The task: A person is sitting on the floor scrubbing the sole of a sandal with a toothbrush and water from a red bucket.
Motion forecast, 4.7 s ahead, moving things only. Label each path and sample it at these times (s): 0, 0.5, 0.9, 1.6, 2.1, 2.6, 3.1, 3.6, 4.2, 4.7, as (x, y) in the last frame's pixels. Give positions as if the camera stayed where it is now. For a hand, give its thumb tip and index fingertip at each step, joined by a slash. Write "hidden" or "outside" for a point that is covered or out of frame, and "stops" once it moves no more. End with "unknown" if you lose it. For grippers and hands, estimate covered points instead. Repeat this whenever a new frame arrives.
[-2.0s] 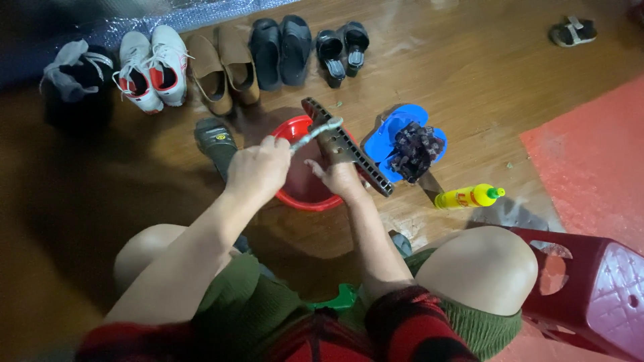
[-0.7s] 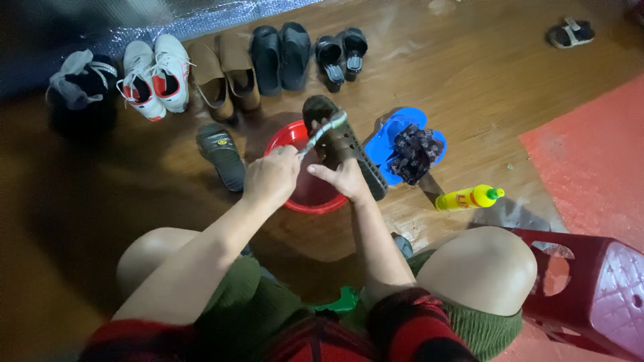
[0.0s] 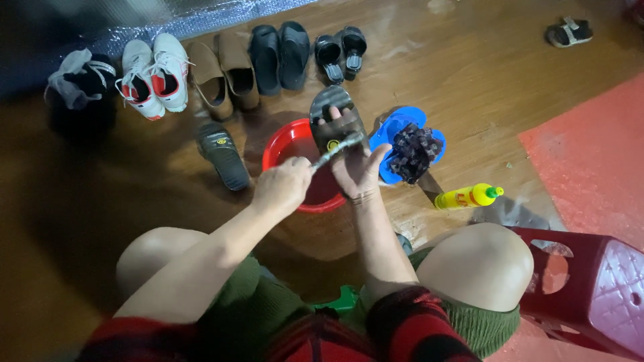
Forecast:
dark olive slide sandal with yellow smiley: (339, 139) (344, 142) (344, 143) (350, 142) (348, 141) (367, 137) (351, 143) (371, 137) (376, 144) (370, 140)
white and pale green toothbrush: (322, 161) (309, 149) (305, 145) (311, 154) (313, 151) (327, 182) (321, 148) (318, 180) (298, 189) (304, 184)
left hand: (309, 173)/(305, 172) (299, 163)/(292, 162) (296, 159)/(289, 161) (302, 168)/(298, 173) (310, 168)/(308, 172) (320, 198)/(319, 202) (320, 164)/(317, 167) (311, 194)/(307, 197) (293, 189)/(288, 189) (294, 184)/(295, 189)
right hand: (401, 141)/(350, 116) (406, 141)/(352, 109) (406, 139)/(354, 109) (414, 138)/(365, 108) (408, 135)/(361, 109) (432, 134)/(389, 104) (408, 136)/(369, 109) (432, 136)/(397, 107) (433, 142)/(400, 117) (426, 136)/(391, 111)

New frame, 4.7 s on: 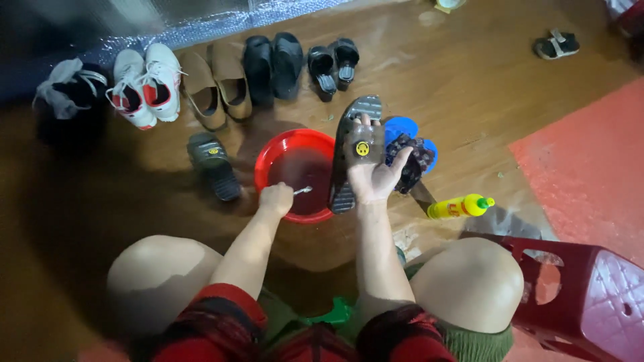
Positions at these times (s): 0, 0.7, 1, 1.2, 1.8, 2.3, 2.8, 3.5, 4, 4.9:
dark olive slide sandal with yellow smiley: (359, 151) (342, 158) (333, 155) (333, 154) (342, 153) (356, 151) (329, 155) (325, 158) (324, 157) (334, 165)
white and pale green toothbrush: (295, 192) (281, 159) (295, 157) (305, 182) (308, 196) (318, 209) (305, 164) (295, 160) (302, 165) (302, 168)
left hand: (285, 193)/(286, 197) (274, 170)/(275, 172) (286, 171)/(285, 168) (296, 196)/(295, 195) (303, 210)/(302, 212) (316, 224)/(313, 224) (301, 179)/(296, 179) (280, 171)/(279, 171) (285, 174)/(283, 176) (281, 177)/(281, 178)
right hand: (414, 147)/(380, 122) (393, 146)/(359, 127) (383, 143)/(348, 123) (384, 143)/(352, 125) (391, 144)/(360, 128) (403, 147)/(378, 127) (380, 144)/(347, 125) (370, 139)/(332, 127) (372, 137)/(328, 130) (299, 190)/(308, 155)

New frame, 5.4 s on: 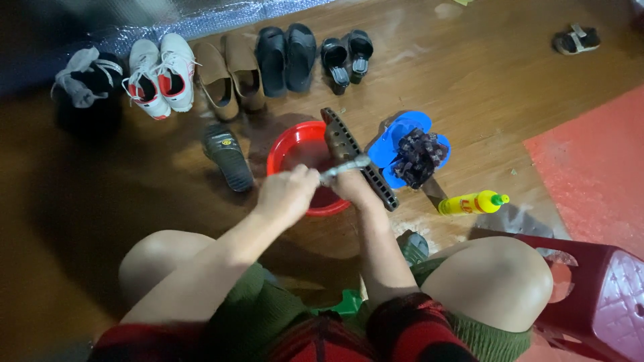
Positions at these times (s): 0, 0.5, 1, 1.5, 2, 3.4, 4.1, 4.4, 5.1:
white and pale green toothbrush: (330, 174) (297, 139) (294, 137) (298, 141) (337, 191) (305, 146) (311, 156) (317, 169) (318, 156)
left hand: (309, 180)/(309, 182) (284, 152)/(280, 151) (283, 149)/(278, 150) (287, 155)/(281, 155) (315, 200)/(317, 195) (287, 159)/(285, 160) (294, 169)/(293, 170) (298, 175)/(297, 178) (305, 171)/(300, 170)
right hand: (326, 181)/(331, 178) (305, 181)/(325, 137) (305, 183)/(325, 139) (304, 182)/(323, 137) (315, 180)/(327, 178) (305, 183)/(323, 142) (314, 180)/(329, 144) (314, 179)/(324, 156) (408, 147)/(356, 116)

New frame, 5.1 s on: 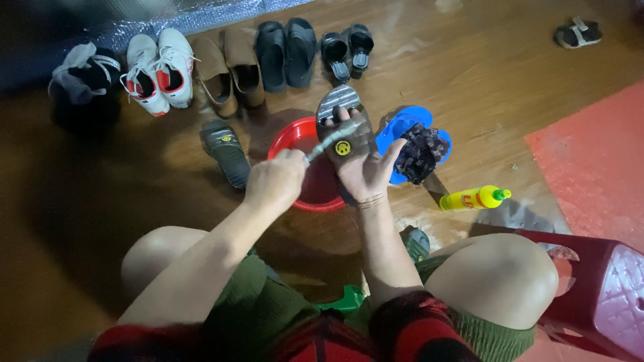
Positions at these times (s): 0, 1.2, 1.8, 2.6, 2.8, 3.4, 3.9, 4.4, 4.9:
dark olive slide sandal with yellow smiley: (347, 144) (342, 153) (346, 151) (325, 170) (326, 169) (327, 143) (316, 123) (278, 119) (286, 119)
white and pale green toothbrush: (317, 151) (300, 145) (293, 149) (320, 151) (331, 158) (338, 153) (332, 135) (389, 118) (336, 170)
left hand: (304, 165)/(299, 165) (285, 156)/(281, 160) (278, 157)/(274, 161) (311, 177)/(308, 173) (314, 180)/(310, 175) (311, 157)/(307, 158) (318, 155)/(301, 161) (237, 120)/(274, 115) (247, 101)/(259, 114)
right hand: (408, 141)/(355, 109) (379, 132)/(345, 126) (375, 126)/(346, 124) (300, 164)/(314, 172) (307, 159)/(315, 176) (329, 142)/(322, 140) (324, 120)/(317, 128) (388, 85)/(363, 88) (338, 174)/(337, 172)

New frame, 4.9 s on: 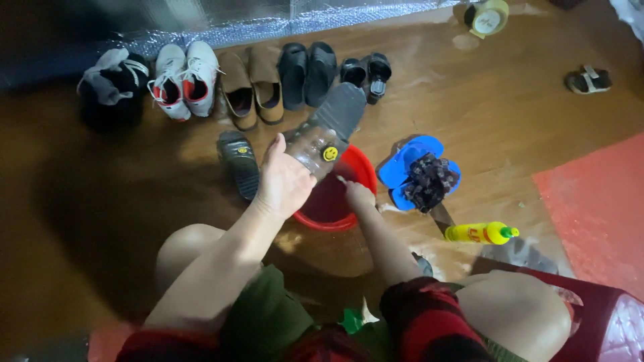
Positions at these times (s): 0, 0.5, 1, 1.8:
dark olive slide sandal with yellow smiley: (322, 136) (326, 150) (319, 145) (317, 148)
white and pale green toothbrush: (347, 185) (342, 197) (395, 161) (360, 164)
left hand: (287, 116)/(297, 130) (320, 138)/(308, 154) (342, 189)/(329, 171) (331, 185)/(327, 164)
right hand: (349, 189)/(348, 187) (349, 205)/(342, 196) (401, 172)/(394, 156) (378, 185)/(365, 164)

